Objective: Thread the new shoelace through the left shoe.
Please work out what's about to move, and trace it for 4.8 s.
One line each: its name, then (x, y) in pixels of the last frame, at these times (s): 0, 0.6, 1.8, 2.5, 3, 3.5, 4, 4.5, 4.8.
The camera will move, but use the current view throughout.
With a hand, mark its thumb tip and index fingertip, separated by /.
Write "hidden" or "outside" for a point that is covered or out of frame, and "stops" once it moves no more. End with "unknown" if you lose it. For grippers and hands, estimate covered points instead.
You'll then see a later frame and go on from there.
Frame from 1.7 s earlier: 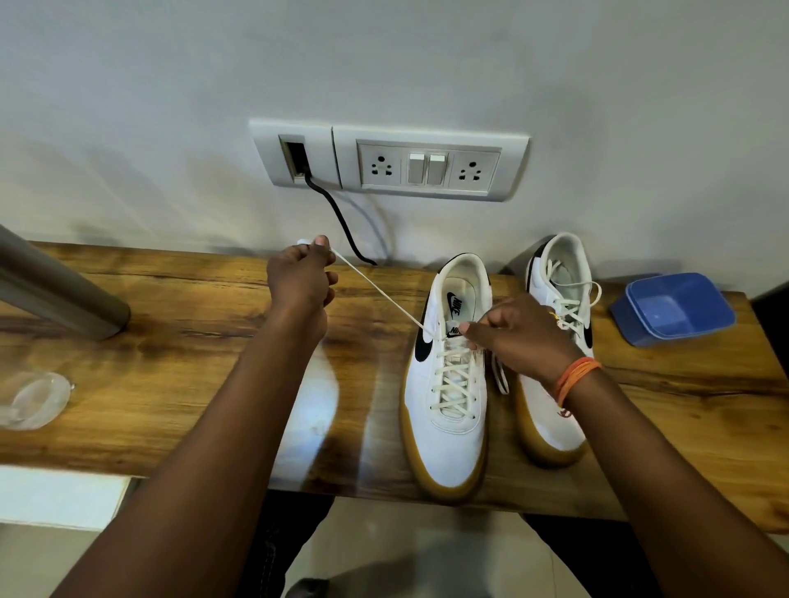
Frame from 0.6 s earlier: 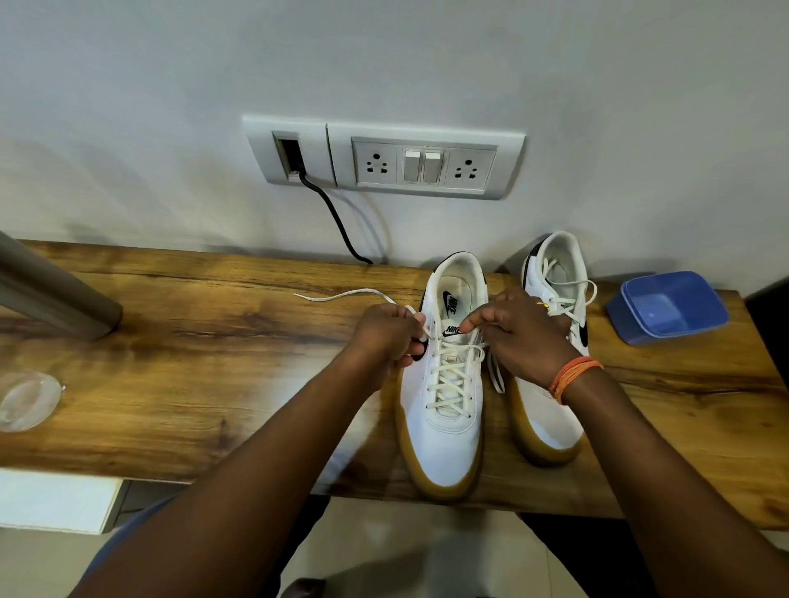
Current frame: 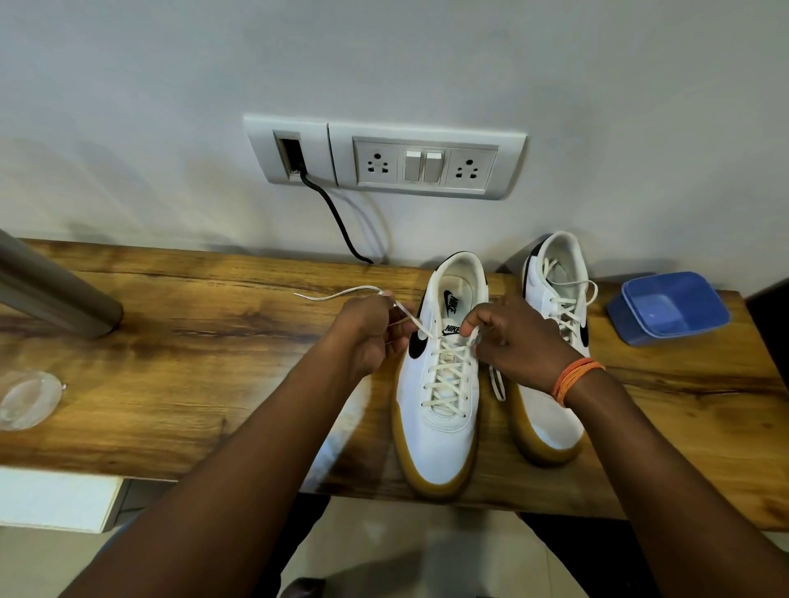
white shoelace: (448, 359) (443, 359) (444, 358) (447, 358) (448, 361) (480, 385) (491, 410) (451, 356) (451, 360)
left hand: (389, 296)/(410, 309) (435, 323)/(429, 344) (426, 339)/(430, 337) (401, 310)/(419, 308) (401, 318)/(403, 322) (616, 398)/(627, 316) (623, 480)/(621, 388) (424, 336)/(426, 342) (459, 337)/(440, 338)
right hand: (472, 350)/(458, 340) (449, 337)/(443, 350) (446, 342)/(441, 348) (469, 355)/(479, 343) (528, 327)/(514, 319) (704, 322)/(680, 304) outside (465, 305)/(461, 306) (461, 309)/(454, 312)

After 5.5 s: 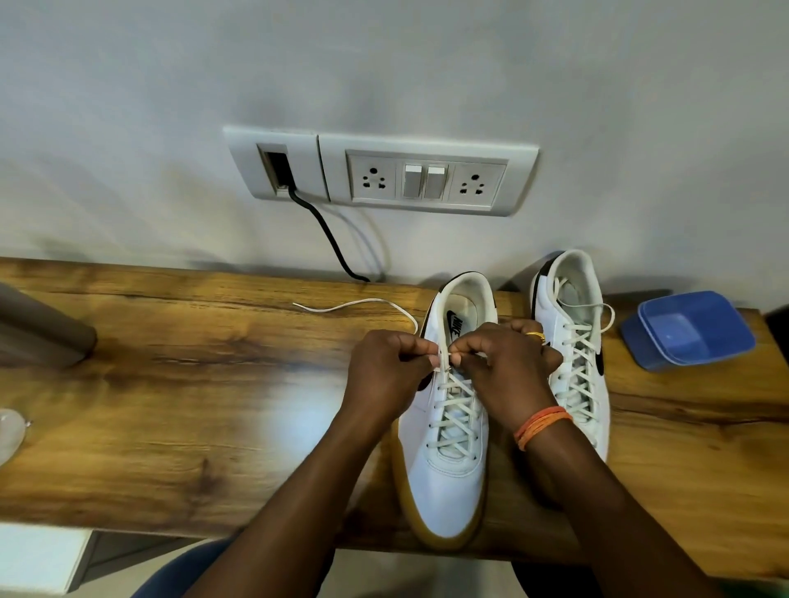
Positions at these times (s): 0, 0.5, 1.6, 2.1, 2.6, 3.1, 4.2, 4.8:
left hand: (433, 356)/(438, 352) (431, 348)/(443, 359) (435, 343)/(429, 367) (374, 297)/(387, 308) (420, 320)/(418, 353) (407, 316)/(403, 333) (440, 308)/(460, 321) (469, 332)/(484, 349)
right hand: (456, 353)/(449, 363) (441, 350)/(436, 352) (476, 346)/(461, 332) (465, 366)/(462, 340) (493, 337)/(468, 332) (492, 356)/(462, 339) (485, 306)/(468, 321) (524, 296)/(520, 283)

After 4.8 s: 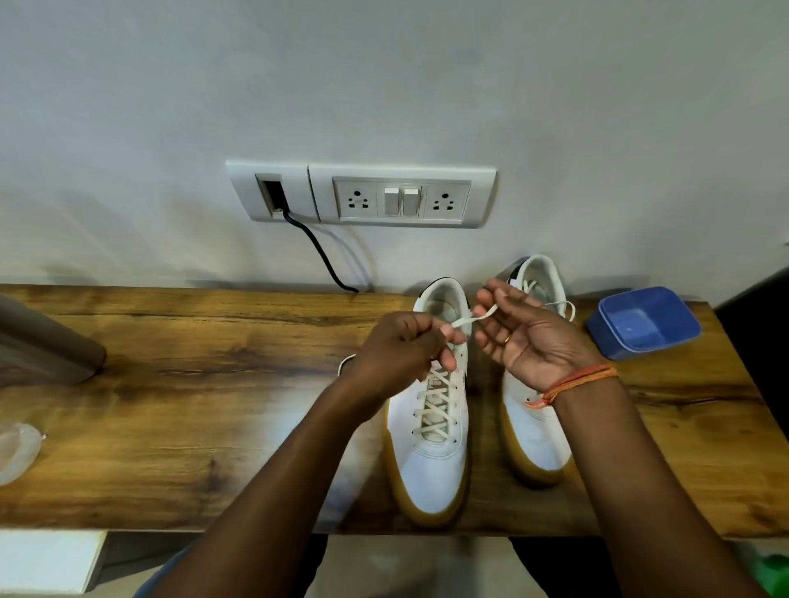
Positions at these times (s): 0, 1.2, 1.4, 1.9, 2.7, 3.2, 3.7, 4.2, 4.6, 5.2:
left hand: (444, 327)/(458, 342) (352, 300)/(345, 307) (339, 302)/(331, 302) (311, 340)/(307, 343) (440, 348)/(441, 337) (423, 332)/(429, 334) (434, 349)/(445, 351) (447, 348)/(454, 351) stops
right hand: (490, 295)/(486, 284) (502, 329)/(498, 320) (493, 318)/(489, 319) (472, 317)/(456, 307) (456, 346)/(462, 338) (479, 333)/(479, 320) (485, 353)/(474, 345) (464, 362)/(470, 358) (516, 345)/(516, 353) (480, 337)/(483, 339)

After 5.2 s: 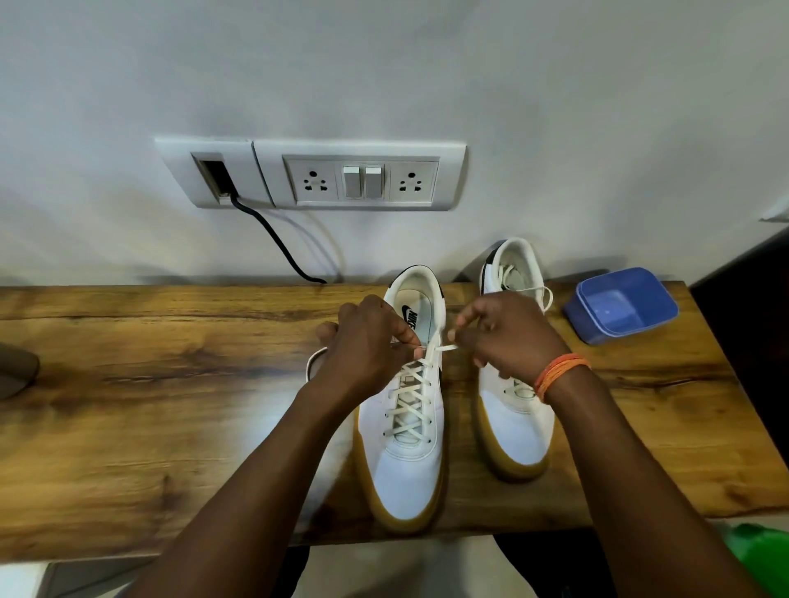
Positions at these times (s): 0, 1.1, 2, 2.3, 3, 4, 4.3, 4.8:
white shoelace: (412, 381) (406, 382) (375, 418) (359, 399) (392, 373) (399, 375) (406, 371) (403, 369)
left hand: (424, 345)/(422, 343) (422, 346)/(420, 345) (414, 299)/(424, 287) (421, 304)/(449, 274) (379, 305)/(397, 299) (408, 323)/(405, 321) (410, 322)/(415, 334) (398, 302)/(410, 299)
right hand: (453, 329)/(457, 331) (488, 327)/(491, 319) (465, 315)/(479, 330) (463, 273)/(441, 274) (427, 309)/(425, 316) (426, 313)/(435, 321) (427, 312)/(429, 306) (437, 316)/(422, 316)

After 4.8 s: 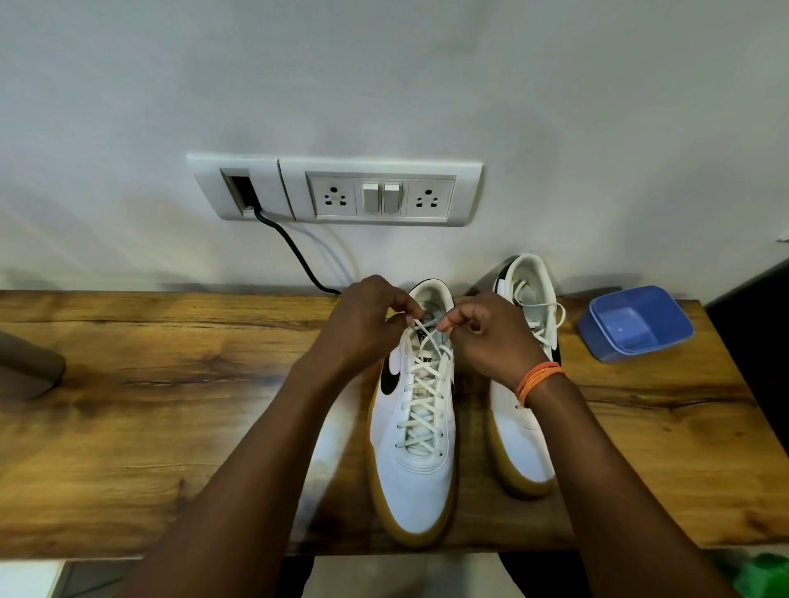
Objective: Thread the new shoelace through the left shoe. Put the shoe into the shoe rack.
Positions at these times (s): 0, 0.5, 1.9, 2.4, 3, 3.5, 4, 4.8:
white sneaker with black swoosh: (415, 412) (415, 412) (398, 372) (425, 367) (508, 421) (522, 440) (511, 411) outside
white sneaker with black swoosh: (524, 375) (528, 377) (436, 457) (412, 447) (423, 450) (428, 490) (423, 431) outside
white shoelace: (424, 382) (485, 354) stops
left hand: (413, 314)/(424, 312) (425, 309)/(434, 318) (411, 518)/(394, 351) (342, 435)/(291, 354) (414, 490)/(429, 468) outside/(453, 579) (456, 563)/(431, 469) outside
right hand: (451, 329)/(436, 329) (515, 312)/(529, 295) (516, 373)/(478, 313) (484, 440)/(504, 415) (468, 526)/(503, 506) (466, 585)/(474, 530) (454, 561)/(463, 525) outside

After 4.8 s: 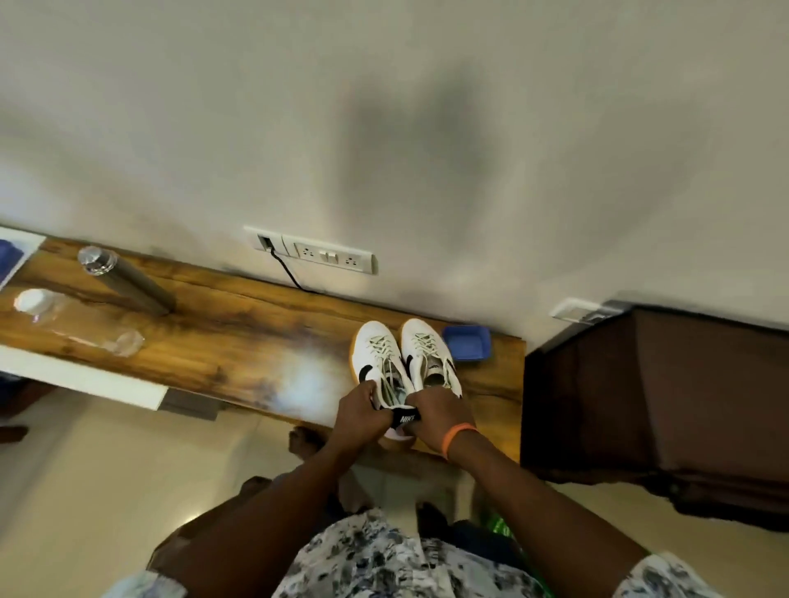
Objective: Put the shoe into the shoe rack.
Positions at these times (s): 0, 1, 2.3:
white sneaker with black swoosh: (430, 367) outside (688, 490)
white sneaker with black swoosh: (382, 376) outside (646, 486)
left hand: (402, 413)/(390, 391) outside (640, 530)/(637, 505)
right hand: (397, 426)/(404, 410) outside (651, 509)/(652, 499)

